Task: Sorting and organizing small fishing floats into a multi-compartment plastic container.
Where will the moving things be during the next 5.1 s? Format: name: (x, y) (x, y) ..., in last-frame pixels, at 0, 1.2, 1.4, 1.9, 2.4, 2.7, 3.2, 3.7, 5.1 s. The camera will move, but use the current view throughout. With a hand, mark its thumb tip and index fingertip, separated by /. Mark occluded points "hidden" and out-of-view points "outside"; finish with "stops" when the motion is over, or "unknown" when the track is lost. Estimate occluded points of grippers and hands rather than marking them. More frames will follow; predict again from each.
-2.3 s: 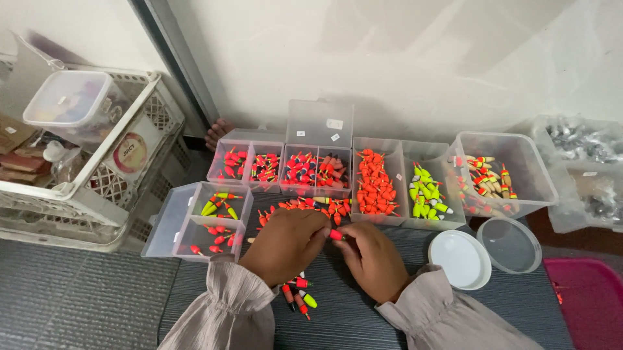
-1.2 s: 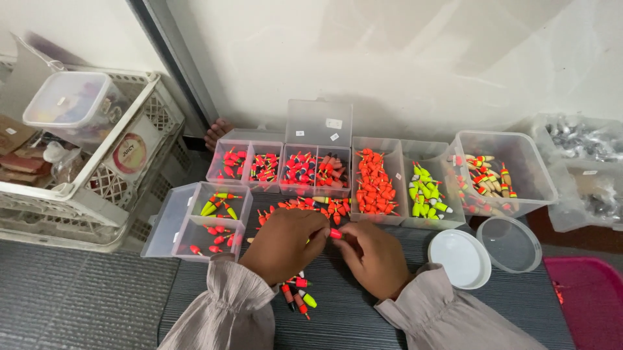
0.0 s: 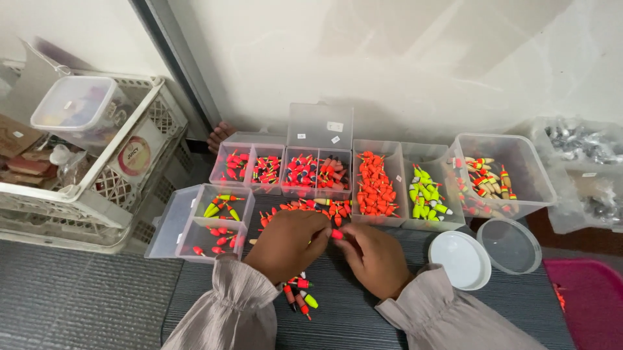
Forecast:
yellow and white float: hidden hidden (331, 236) (350, 244) (368, 252) (378, 257) (377, 251) (366, 246) (366, 257)
thin striped float stem: hidden hidden hidden hidden (354, 244) (358, 250) (358, 250) hidden (377, 255)
left hand: (325, 230)/(314, 242) (310, 213)/(315, 204) (313, 213)/(315, 205) (327, 260)/(319, 250) (316, 220)/(316, 221) (347, 252)/(346, 242) (348, 245)/(350, 246) (358, 239)/(362, 238) (368, 264)/(370, 254)
right hand: (339, 244)/(342, 231) (319, 274)/(325, 264) (332, 250)/(336, 239) (354, 240)/(350, 223) (360, 249)/(364, 243) (385, 253)/(382, 241) (375, 257)/(383, 255) (370, 250)/(360, 246) (387, 254)/(381, 251)

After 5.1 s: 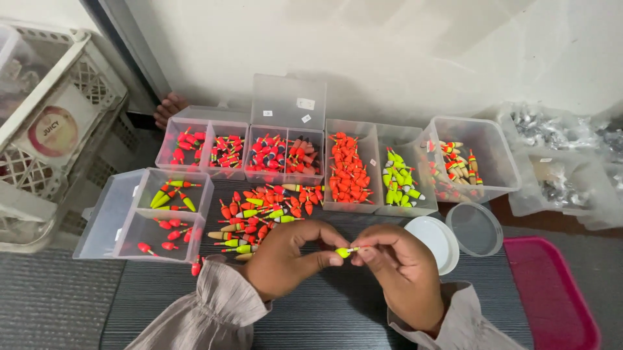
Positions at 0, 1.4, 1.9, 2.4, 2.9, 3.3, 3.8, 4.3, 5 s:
yellow and white float: (343, 253) (304, 227) (241, 208) (293, 254) (305, 276) (309, 288) (316, 306) (311, 309) (327, 313)
small orange float: hidden hidden (300, 206) (332, 243) (329, 269) (333, 268) (347, 317) (333, 325) (340, 307)
thin striped float stem: (354, 250) (364, 235) (348, 242) (333, 248) stops
pale float stem: hidden hidden hidden hidden hidden (344, 271) (367, 295) (391, 319) (337, 315)
left hand: (344, 259)/(346, 248) (295, 233)/(305, 229) (252, 199)/(259, 214) (324, 253)/(331, 233) (329, 256)/(329, 258) (340, 272)/(328, 255) (341, 323)/(340, 325) (331, 328)/(341, 333) (345, 324)/(351, 300)
right hand: (366, 250)/(359, 247) (372, 234)/(365, 234) (299, 219)/(310, 213) (333, 248)/(329, 237) (328, 272)/(333, 264) (343, 270)/(342, 267) (354, 318)/(357, 315) (404, 335)/(396, 313) (367, 325)/(346, 305)

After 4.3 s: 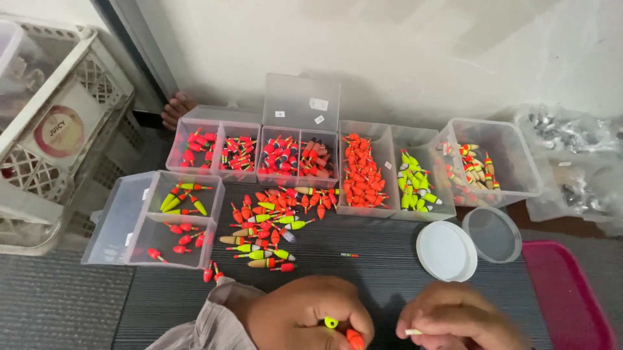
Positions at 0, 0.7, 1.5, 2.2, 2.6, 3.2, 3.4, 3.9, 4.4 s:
yellow and white float: (331, 322) (345, 324) (352, 312) hidden hidden hidden hidden (319, 261) (331, 281)
small orange float: (355, 339) (359, 317) (364, 304) (367, 294) (365, 288) (362, 281) (359, 280) (337, 253) (350, 278)
thin striped float stem: (349, 255) (349, 255) (349, 255) (349, 255) (349, 255) (349, 255) (349, 255) (356, 265) (364, 278)
pale float stem: (414, 332) (357, 327) hidden hidden hidden hidden hidden hidden hidden
left hand: (355, 344)/(362, 347) (365, 337)/(370, 310) (344, 318)/(351, 309) (350, 302)/(348, 298) (343, 295)/(345, 292) (336, 298)/(342, 292) (296, 321)/(330, 284) (343, 260)/(350, 264) (358, 286)/(353, 285)
right hand: (427, 348)/(420, 325) (389, 338)/(367, 316) (358, 316)/(360, 314) (364, 303)/(363, 310) (365, 303)/(367, 300) (361, 305)/(364, 301) (353, 301)/(360, 303) (349, 261)/(356, 261) (376, 279)/(378, 271)

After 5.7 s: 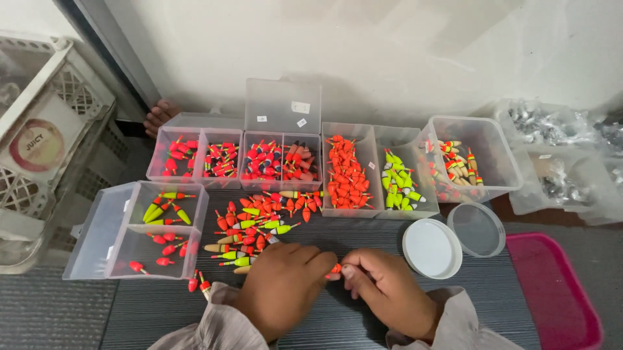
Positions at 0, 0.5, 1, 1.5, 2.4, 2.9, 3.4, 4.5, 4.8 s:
yellow and white float: hidden (314, 265) (324, 261) (325, 264) (376, 208) hidden hidden hidden hidden
small orange float: (336, 268) (331, 255) hidden hidden hidden hidden hidden hidden hidden
yellow and white float: (282, 229) (282, 229) (282, 229) (282, 229) (282, 229) (288, 227) (296, 224) (322, 253) (325, 252)
left hand: (324, 275)/(327, 272) (329, 267)/(327, 246) (327, 268)/(325, 260) (330, 266)/(317, 262) (301, 236)/(290, 207) (282, 238)/(285, 235) (293, 227)/(298, 212) (314, 252)/(322, 245) (319, 255)/(325, 249)
right hand: (345, 267)/(346, 282) (348, 259)/(346, 269) (341, 265)/(336, 253) (339, 262)/(338, 265) (396, 217)/(393, 215) (341, 244)/(340, 227) (306, 245)/(296, 225) (347, 254)/(355, 260) (350, 257)/(346, 259)

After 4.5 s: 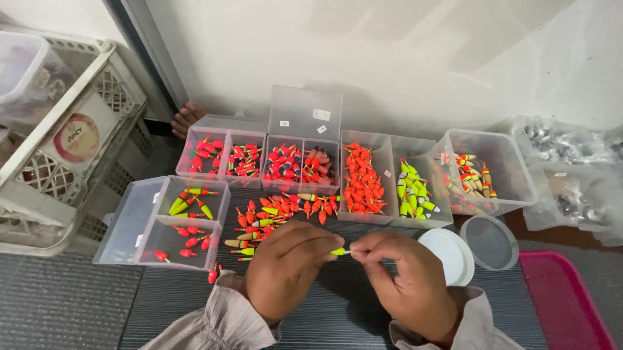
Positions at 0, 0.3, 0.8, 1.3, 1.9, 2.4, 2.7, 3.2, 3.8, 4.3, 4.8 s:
yellow and white float: (339, 252) (340, 252) (339, 248) (337, 247) (333, 242) (330, 239) (354, 267) (316, 284) (308, 278) (259, 241) (272, 249)
red float with black base: hidden hidden hidden hidden hidden hidden hidden hidden hidden (295, 236) (313, 250)
left hand: (331, 250)/(340, 243) (335, 254)/(340, 248) (335, 254)/(339, 241) (333, 249)/(333, 240) (335, 247)/(331, 239) (334, 244)/(333, 234) (345, 272)/(356, 261) (318, 296)/(328, 279) (303, 280)/(317, 274) (271, 247)/(285, 220) (289, 263)/(301, 227)
right hand: (361, 254)/(369, 260) (363, 258)/(360, 259) (353, 254)/(352, 255) (347, 243)/(349, 268) (344, 241)/(346, 265) (344, 242)/(342, 244) (323, 170)/(321, 171) (291, 157)/(299, 158) (305, 156)/(304, 160) (297, 240)/(293, 232) (325, 250)/(327, 244)

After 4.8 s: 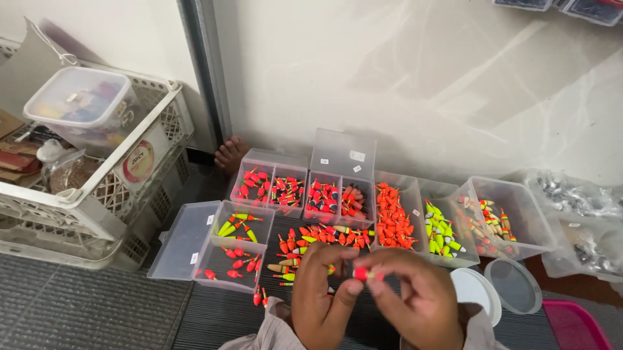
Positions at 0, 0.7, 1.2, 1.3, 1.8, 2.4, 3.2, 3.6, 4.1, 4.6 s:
yellow and white float: (331, 269) (378, 284) (387, 289) (385, 293) (383, 285) (391, 292) (396, 292) (392, 293) stops
red float with striped stem: hidden hidden hidden hidden hidden hidden (430, 270) (454, 283) (324, 176) hidden
left hand: (351, 282)/(354, 253) (379, 294)/(380, 262) (383, 298)/(385, 285) (378, 297)/(377, 296) (370, 299)/(357, 258) (309, 188)/(302, 182) (417, 274)/(424, 258) (439, 282)/(453, 269) (325, 186)/(317, 179) (386, 282)/(368, 298)
right hand: (374, 274)/(375, 269) (397, 284)/(392, 283) (401, 293)/(400, 297) (402, 295)/(400, 298) (399, 288)/(394, 295) (406, 293)/(397, 296) (403, 293)/(400, 296) (402, 294)/(394, 292) (399, 293)/(395, 294) (409, 298)/(401, 294)

